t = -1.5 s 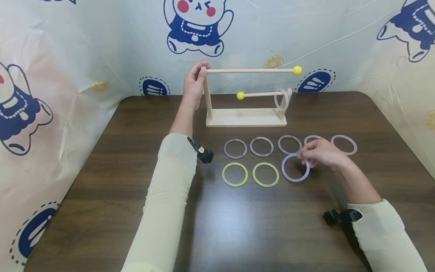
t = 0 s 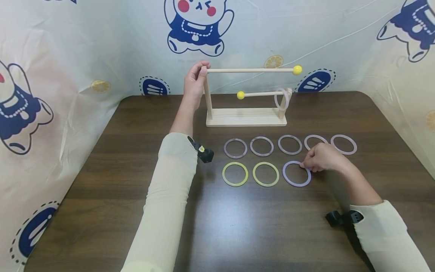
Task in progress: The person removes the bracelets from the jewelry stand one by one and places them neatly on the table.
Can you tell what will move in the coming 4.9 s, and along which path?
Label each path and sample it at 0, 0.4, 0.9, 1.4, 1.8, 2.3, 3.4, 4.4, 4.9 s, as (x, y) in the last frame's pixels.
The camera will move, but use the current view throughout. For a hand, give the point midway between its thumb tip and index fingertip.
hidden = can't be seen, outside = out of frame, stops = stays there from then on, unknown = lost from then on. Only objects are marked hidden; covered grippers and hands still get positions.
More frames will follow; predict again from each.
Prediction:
right hand: (299, 168) (299, 168) (301, 157) (298, 137) (294, 121) (288, 115) (282, 99) stops

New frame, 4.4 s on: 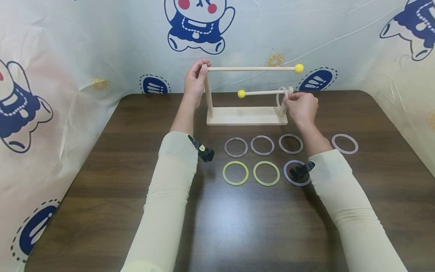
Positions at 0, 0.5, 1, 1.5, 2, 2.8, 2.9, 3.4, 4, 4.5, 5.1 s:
pale lilac bangle: (283, 97) (282, 97) (279, 95) (278, 95) (272, 96) (265, 97) (264, 98) (261, 98) (255, 97) (252, 97) (249, 97)
right hand: (282, 96) (281, 96) (278, 95) (276, 94) (270, 95) (262, 97) (262, 97) (260, 97) (255, 97) (252, 97) (248, 98)

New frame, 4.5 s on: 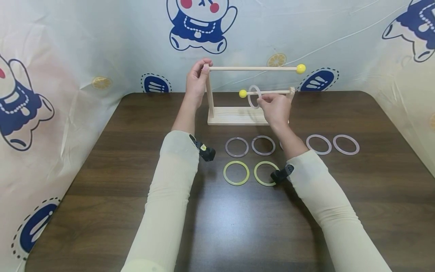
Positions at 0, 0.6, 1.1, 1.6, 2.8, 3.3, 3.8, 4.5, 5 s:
pale lilac bangle: (254, 97) (251, 97) (248, 97) (244, 98) (242, 104) (244, 105) (248, 107) (252, 110) (256, 112)
right hand: (254, 97) (249, 98) (246, 98) (245, 98) (246, 107) (248, 108) (251, 109) (256, 111) (260, 113)

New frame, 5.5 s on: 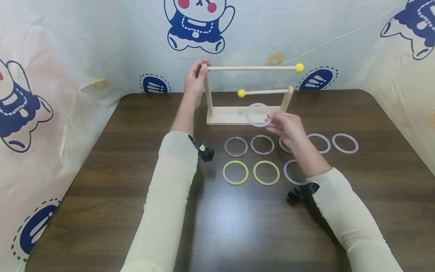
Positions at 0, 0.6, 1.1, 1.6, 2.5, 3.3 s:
pale lilac bangle: (258, 115) (265, 118) (272, 120) (280, 118) (291, 124) (301, 129)
right hand: (263, 116) (270, 118) (276, 120) (285, 120) (294, 122) (305, 127)

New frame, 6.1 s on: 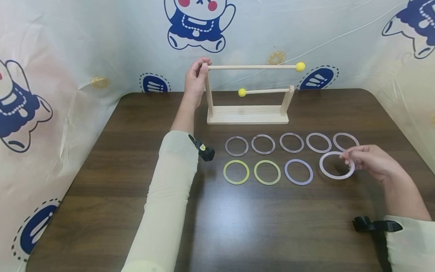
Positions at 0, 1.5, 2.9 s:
pale lilac bangle: (336, 165) (331, 173) hidden
right hand: (341, 158) (335, 169) unknown

